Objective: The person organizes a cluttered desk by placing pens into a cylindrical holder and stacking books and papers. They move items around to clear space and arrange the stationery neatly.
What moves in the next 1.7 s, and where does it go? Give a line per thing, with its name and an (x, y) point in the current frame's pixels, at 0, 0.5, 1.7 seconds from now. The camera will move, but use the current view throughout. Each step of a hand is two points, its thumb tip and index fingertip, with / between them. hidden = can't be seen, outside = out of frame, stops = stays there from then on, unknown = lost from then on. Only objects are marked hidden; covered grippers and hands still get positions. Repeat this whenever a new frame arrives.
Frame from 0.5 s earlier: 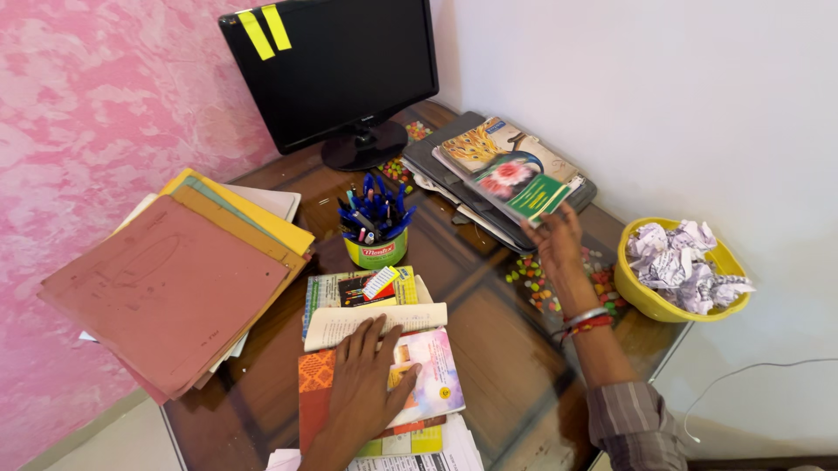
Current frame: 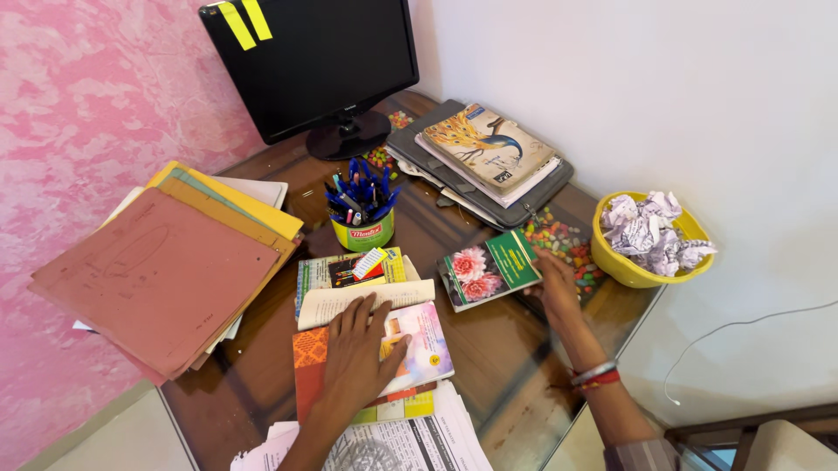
green booklet with pink flowers: (488, 271) (477, 289) hidden
green cylindrical holder with pens: (363, 218) (363, 218) (351, 180)
right hand: (541, 258)/(530, 250) (504, 311)/(520, 317) (348, 196)/(372, 157)

